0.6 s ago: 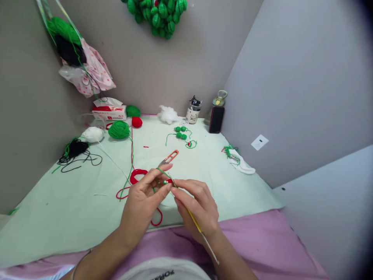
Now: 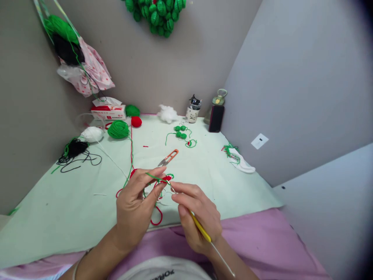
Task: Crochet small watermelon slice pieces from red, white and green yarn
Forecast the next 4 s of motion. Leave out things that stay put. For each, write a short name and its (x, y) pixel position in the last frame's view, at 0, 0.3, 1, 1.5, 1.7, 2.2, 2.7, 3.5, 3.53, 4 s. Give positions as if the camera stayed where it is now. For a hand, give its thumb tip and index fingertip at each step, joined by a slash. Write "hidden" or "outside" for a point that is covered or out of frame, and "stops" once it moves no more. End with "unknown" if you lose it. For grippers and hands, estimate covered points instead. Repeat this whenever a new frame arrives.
yellow-handled crochet hook: (201, 229) (204, 228) (214, 204) (198, 226) (207, 218) (209, 205) (185, 236) (208, 222) (209, 221) (195, 231)
left hand: (162, 182)/(165, 169) (160, 183)/(167, 172) (163, 189)/(178, 182) (167, 182)/(170, 172) (165, 183)/(167, 170) (163, 186)/(177, 181) (166, 182)/(168, 171) (161, 185)/(171, 181) (161, 186)/(172, 181) (161, 184)/(167, 173)
right hand: (182, 206)/(169, 199) (183, 206)/(170, 200) (188, 187)/(178, 191) (181, 200)/(170, 193) (183, 200)/(172, 196) (186, 189)/(176, 193) (174, 208)/(164, 198) (184, 200)/(173, 199) (184, 200)/(173, 199) (178, 206)/(167, 198)

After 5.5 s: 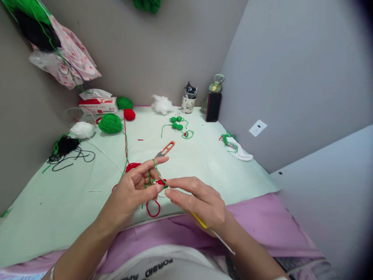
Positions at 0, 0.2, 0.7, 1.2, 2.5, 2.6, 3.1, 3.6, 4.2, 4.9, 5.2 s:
yellow-handled crochet hook: (201, 222) (203, 219) (213, 209) (214, 210) (213, 194) (213, 195) (214, 196) (215, 197) (211, 193) (207, 196) (207, 186)
crocheted watermelon slice with green yarn tail: (161, 183) (161, 180) (165, 180) (166, 182) (167, 182) (167, 182) (167, 182) (167, 182) (173, 187) (176, 186) (175, 185)
left hand: (163, 182)/(166, 158) (162, 182)/(166, 158) (167, 181)/(170, 162) (170, 181)/(172, 163) (171, 182)/(174, 161) (170, 183)/(174, 161) (170, 183)/(172, 162) (170, 182)/(173, 165) (176, 186)/(178, 172) (176, 181)/(177, 170) (176, 180)/(177, 172)
right hand: (178, 202)/(164, 193) (182, 202)/(168, 195) (188, 198)/(178, 193) (189, 198)/(177, 195) (188, 189)/(181, 187) (189, 188)/(182, 186) (189, 188)/(183, 186) (190, 189)/(184, 187) (191, 187)/(186, 187) (183, 183)/(177, 181) (183, 181)/(179, 178)

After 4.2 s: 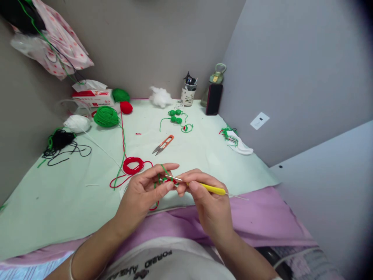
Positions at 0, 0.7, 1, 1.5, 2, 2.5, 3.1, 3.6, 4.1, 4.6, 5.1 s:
yellow-handled crochet hook: (210, 188) (205, 191) (206, 181) (220, 192) (220, 190) (220, 190) (217, 188) (202, 196) (209, 176) (203, 191) (195, 200)
left hand: (173, 181)/(176, 166) (173, 175)/(175, 164) (172, 174)/(174, 166) (172, 174)/(171, 171) (173, 175)/(173, 173) (174, 175)/(175, 175) (175, 176)/(175, 178) (176, 178)/(172, 156) (173, 175)/(173, 158) (173, 170)/(175, 160) (174, 172)/(172, 154)
right hand: (189, 182)/(183, 182) (181, 178)/(174, 175) (181, 175)/(176, 172) (195, 176)/(185, 176) (191, 181)/(181, 183) (191, 181)/(181, 182) (190, 180)/(180, 182) (179, 183)/(170, 178) (188, 172)/(178, 174) (180, 180)/(171, 174) (178, 180)/(167, 175)

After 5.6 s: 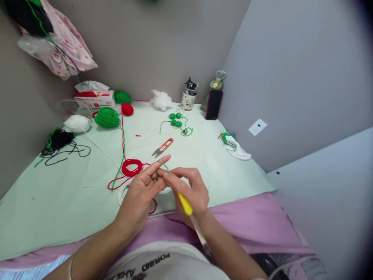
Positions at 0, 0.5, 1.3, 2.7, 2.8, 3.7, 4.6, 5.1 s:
yellow-handled crochet hook: (185, 204) (202, 176) (210, 171) (208, 170) (208, 168) (204, 172) (176, 144) (181, 139)
crocheted watermelon slice with green yarn tail: (172, 187) (173, 187) (168, 185) (166, 185) (165, 185) (171, 188) (159, 155) (156, 158)
left hand: (173, 174)/(171, 156) (175, 177)/(176, 162) (172, 174)/(172, 159) (171, 171)/(172, 160) (170, 172)/(172, 160) (178, 175)/(176, 158) (172, 144)/(169, 151) (168, 146)/(169, 143)
right hand: (175, 181)/(165, 175) (185, 172)/(178, 173) (191, 172)/(182, 173) (196, 167)/(189, 171) (196, 165)/(189, 171) (185, 168)/(177, 171) (167, 147)/(167, 151) (168, 141)/(170, 150)

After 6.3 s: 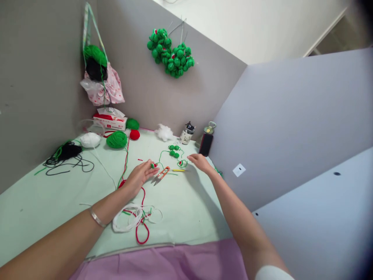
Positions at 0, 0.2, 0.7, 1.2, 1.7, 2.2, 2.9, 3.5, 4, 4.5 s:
crocheted watermelon slice with green yarn tail: (154, 166) (155, 164) (163, 171) (161, 170) (161, 170) (161, 170) (168, 154) stops
loose coil of red yarn: (122, 184) (122, 184) (122, 184) (122, 184) (122, 184) (122, 184) (122, 184) (133, 180) (114, 144) (123, 147)
left hand: (154, 160)/(154, 164) (156, 165)/(154, 163) (162, 166)/(165, 164) (162, 166)/(164, 164) (167, 167)/(163, 168) (164, 163)/(161, 168) (147, 152)/(143, 155) (141, 160)/(141, 158) (109, 136)/(105, 134) (124, 138)/(121, 134)

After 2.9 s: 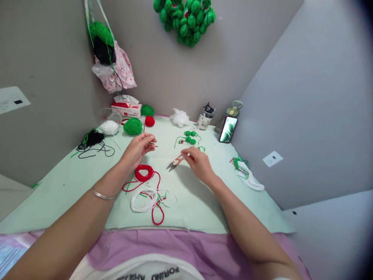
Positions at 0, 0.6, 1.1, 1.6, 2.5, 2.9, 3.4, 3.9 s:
loose coil of red yarn: (144, 173) (149, 165) (126, 129) (134, 132) (162, 143) stops
left hand: (157, 136)/(153, 140) (153, 146)/(153, 144) (119, 121)/(117, 119) (133, 123)/(130, 118) (179, 165)/(177, 170) (180, 173)/(179, 178) (172, 155)/(174, 158) (176, 163)/(178, 167)
right hand: (182, 156)/(179, 155) (167, 160)/(169, 162) (209, 136)/(211, 138) (211, 138)/(212, 139) (189, 154)/(188, 153) (193, 149)/(191, 150) (180, 160)/(177, 160) (178, 166)/(175, 166)

